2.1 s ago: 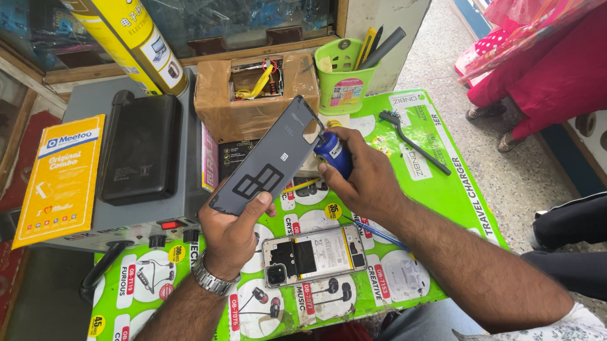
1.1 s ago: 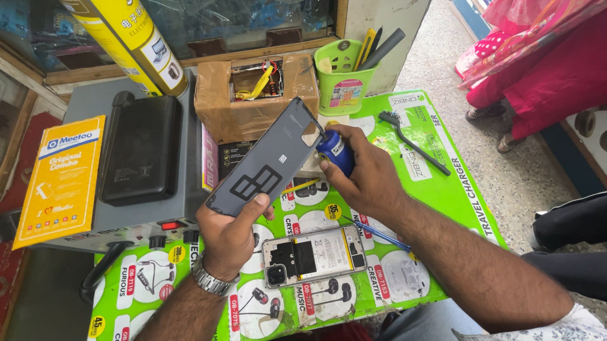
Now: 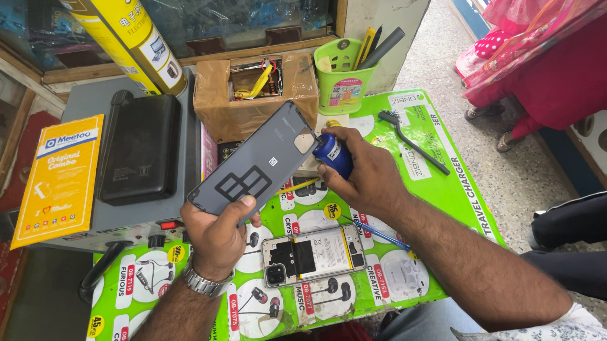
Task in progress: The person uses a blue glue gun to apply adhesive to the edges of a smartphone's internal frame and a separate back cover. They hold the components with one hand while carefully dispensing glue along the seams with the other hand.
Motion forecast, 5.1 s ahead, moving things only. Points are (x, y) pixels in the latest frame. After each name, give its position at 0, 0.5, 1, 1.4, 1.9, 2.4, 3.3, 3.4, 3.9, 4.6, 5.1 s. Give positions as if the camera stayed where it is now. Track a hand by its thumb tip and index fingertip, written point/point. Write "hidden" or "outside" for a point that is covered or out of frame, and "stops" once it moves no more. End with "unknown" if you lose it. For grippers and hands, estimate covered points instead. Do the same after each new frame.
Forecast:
gray smartphone back cover: (253, 164) (254, 164) (301, 196) (269, 194) (210, 169) (219, 167) stops
blue handheld glue tool: (335, 156) (337, 156) (358, 150) (358, 162) (309, 201) (305, 206) (306, 206) (307, 203) (310, 199) stops
left hand: (247, 199)/(249, 186) (247, 200)/(249, 187) (281, 217)/(284, 201) (300, 221)/(302, 213) (244, 184)/(262, 185) (251, 186)/(272, 195) (252, 187)/(271, 197) stops
right hand: (323, 170)/(330, 131) (325, 169)/(332, 131) (337, 162)/(334, 125) (327, 171)/(345, 133) (306, 219)/(295, 182) (304, 225)/(292, 181) (305, 224)/(293, 181) (305, 222)/(294, 181) (307, 217)/(297, 177) stops

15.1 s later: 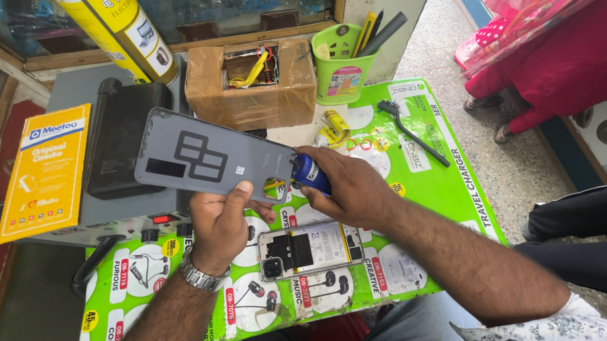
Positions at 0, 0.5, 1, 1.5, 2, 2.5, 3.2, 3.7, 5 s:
gray smartphone back cover: (214, 155) (215, 154) (216, 155) (216, 156) (225, 160) (216, 156) (218, 156) (213, 153) (234, 121)
blue handheld glue tool: (312, 174) (314, 172) (313, 172) (313, 170) (320, 165) (314, 171) (319, 162) (313, 173) (299, 195)
left hand: (246, 183)/(263, 186) (246, 184)/(262, 188) (247, 184)/(263, 190) (249, 184)/(264, 190) (251, 186)/(263, 188) (248, 183)/(260, 189) (250, 183)/(262, 192) (246, 181)/(255, 188) (259, 178)/(255, 161)
right hand: (306, 194)/(302, 149) (307, 191)/(302, 145) (306, 191)/(302, 146) (305, 189)/(303, 145) (310, 184)/(307, 140) (309, 192)/(301, 147) (310, 181)/(308, 137) (309, 192)/(302, 145) (296, 215)/(291, 172)

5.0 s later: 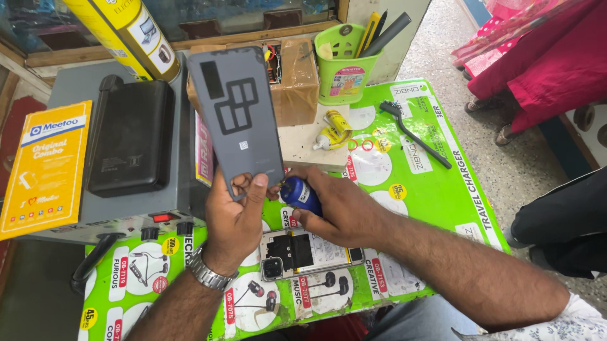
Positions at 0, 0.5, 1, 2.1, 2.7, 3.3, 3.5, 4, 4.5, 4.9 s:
gray smartphone back cover: (238, 121) (246, 125) (248, 124) (258, 127) (271, 131) stops
left hand: (262, 178)/(259, 161) (264, 180)/(260, 165) (264, 179)/(262, 168) (267, 181)/(266, 175) (268, 182)/(268, 180) (268, 182)/(268, 178) (268, 183)/(268, 177) (266, 182)/(268, 178) (267, 184)/(268, 180) (267, 184)/(267, 183)

